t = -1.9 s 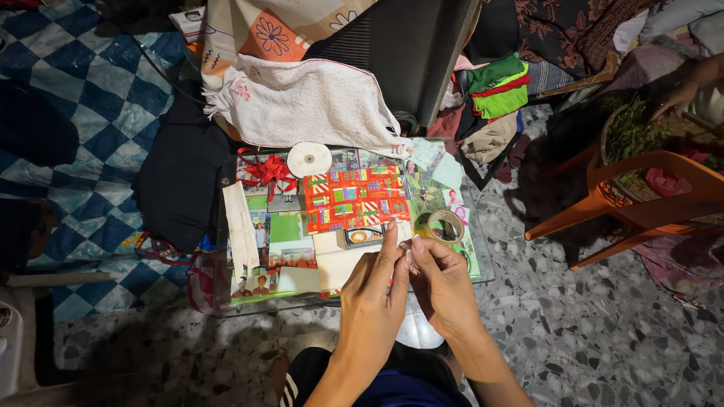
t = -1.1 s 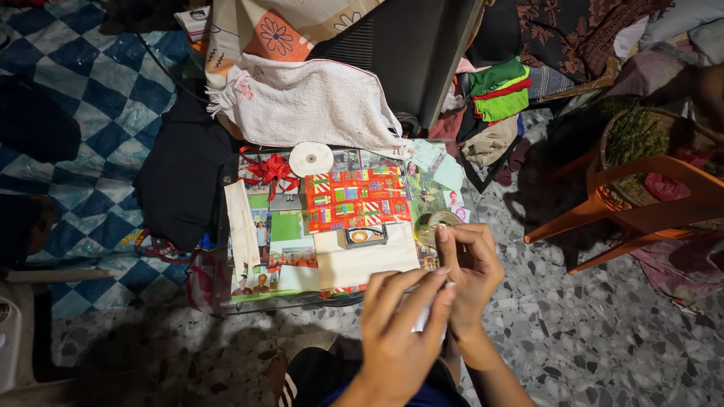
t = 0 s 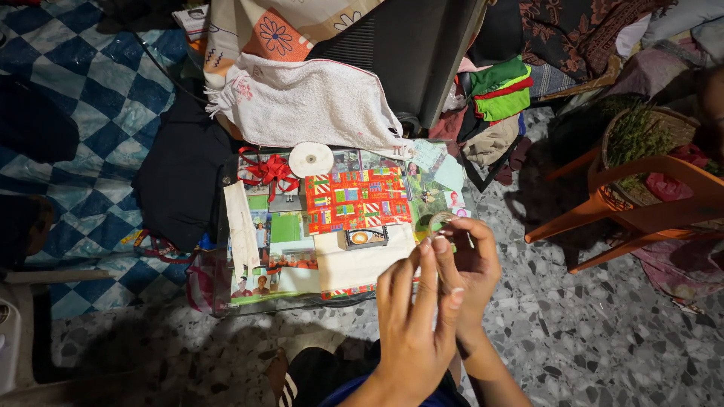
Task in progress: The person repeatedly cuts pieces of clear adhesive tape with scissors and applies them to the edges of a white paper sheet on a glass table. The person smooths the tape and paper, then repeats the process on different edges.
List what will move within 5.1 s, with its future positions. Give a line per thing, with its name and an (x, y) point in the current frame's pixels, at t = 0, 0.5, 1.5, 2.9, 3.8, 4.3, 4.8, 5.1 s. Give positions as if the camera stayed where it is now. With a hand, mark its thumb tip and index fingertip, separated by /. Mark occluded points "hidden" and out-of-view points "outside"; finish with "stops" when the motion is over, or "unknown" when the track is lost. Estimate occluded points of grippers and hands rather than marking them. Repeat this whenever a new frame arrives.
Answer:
piece of clear tape: (436, 239) (410, 245) (378, 238) (383, 300) (386, 267) (383, 229) (383, 242) (383, 250)
left hand: (456, 293)/(425, 244) (400, 251)/(401, 229) (372, 242)/(356, 221) (382, 307)/(367, 280) (366, 310)/(353, 282) (359, 311)/(355, 284) (357, 313)/(355, 286) (350, 257)/(340, 241)
right hand: (437, 237)/(453, 222) (437, 235)/(421, 216) (488, 218)/(460, 215) (386, 298)/(386, 298) (394, 265)/(393, 267) (389, 226)/(390, 231) (390, 239)/(389, 242) (391, 250)/(392, 251)

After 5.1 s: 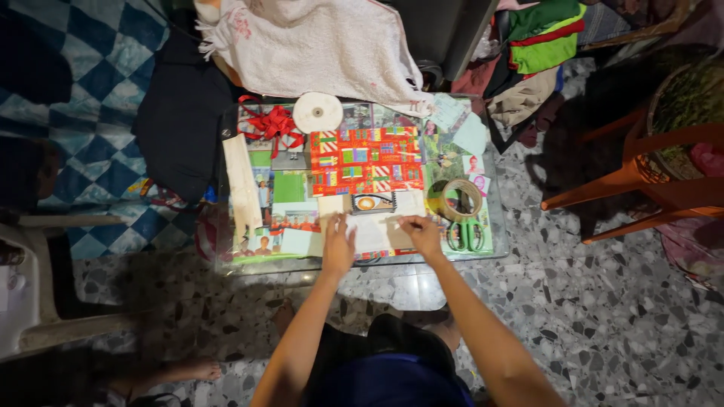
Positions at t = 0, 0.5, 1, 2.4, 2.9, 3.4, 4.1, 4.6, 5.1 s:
piece of clear tape: (390, 222) (389, 229) (390, 229) (391, 211) (393, 244) stops
left hand: (354, 229)/(345, 211) (366, 213)/(346, 198) (368, 211)/(348, 193) (368, 211)/(348, 195) (369, 210)/(348, 195) (368, 211)/(347, 195) (384, 261)/(384, 241) (390, 279)/(395, 258) (385, 286)/(385, 250)
right hand: (400, 222)/(400, 223) (399, 229)/(399, 230) (395, 232)/(398, 231) (397, 211)/(413, 225) (397, 244)/(412, 256) stops

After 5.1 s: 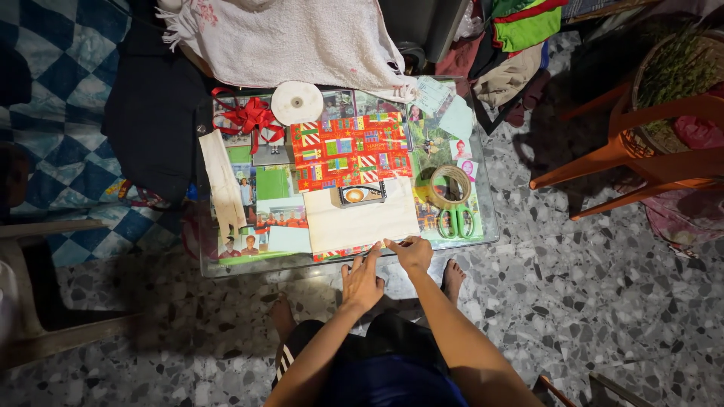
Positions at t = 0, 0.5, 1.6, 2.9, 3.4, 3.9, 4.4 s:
roll of clear tape: (449, 187) (449, 187) (404, 208) (379, 236) (384, 263) (376, 264) (378, 267)
green-handled scissors: (454, 216) (454, 216) (454, 216) (454, 216) (450, 221) (451, 211) (457, 254)
left hand: (378, 283)/(376, 247) (367, 288)/(376, 259) (384, 219)/(373, 197) (390, 262)/(385, 255) (389, 263)/(371, 233) (384, 259)/(372, 233) (372, 240)/(376, 231)
right hand: (385, 242)/(400, 251) (387, 243)/(403, 253) (418, 239)/(415, 234) (389, 263)/(385, 264) (444, 228)/(451, 222) (445, 227)/(456, 229) (426, 253)/(432, 244)

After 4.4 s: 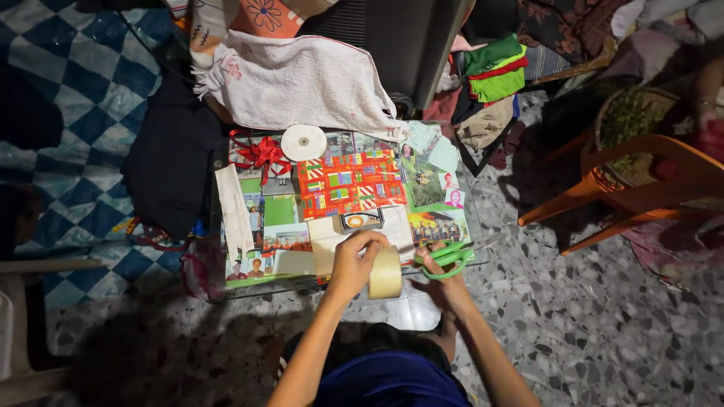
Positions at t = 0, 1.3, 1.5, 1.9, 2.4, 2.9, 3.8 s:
roll of clear tape: (385, 272) (369, 283) (374, 287) (381, 292) (380, 288) (345, 280) (262, 260)
green-handled scissors: (455, 257) (453, 265) (442, 265) (435, 265) (436, 263) (457, 256) (439, 236)
piece of clear tape: hidden (371, 250) (375, 253) (380, 254) (379, 251) (364, 227) (327, 240)
left hand: (381, 242)/(384, 234) (379, 276)/(382, 243) (383, 280)/(387, 246) (390, 283)/(395, 250) (388, 281)/(393, 245) (357, 271)/(363, 224) (341, 264)/(319, 222)
right hand: (427, 258)/(432, 252) (471, 301)/(449, 267) (463, 298)/(440, 266) (457, 297)/(435, 267) (458, 294)/(445, 273) (463, 277)/(453, 253) (437, 257)/(453, 246)

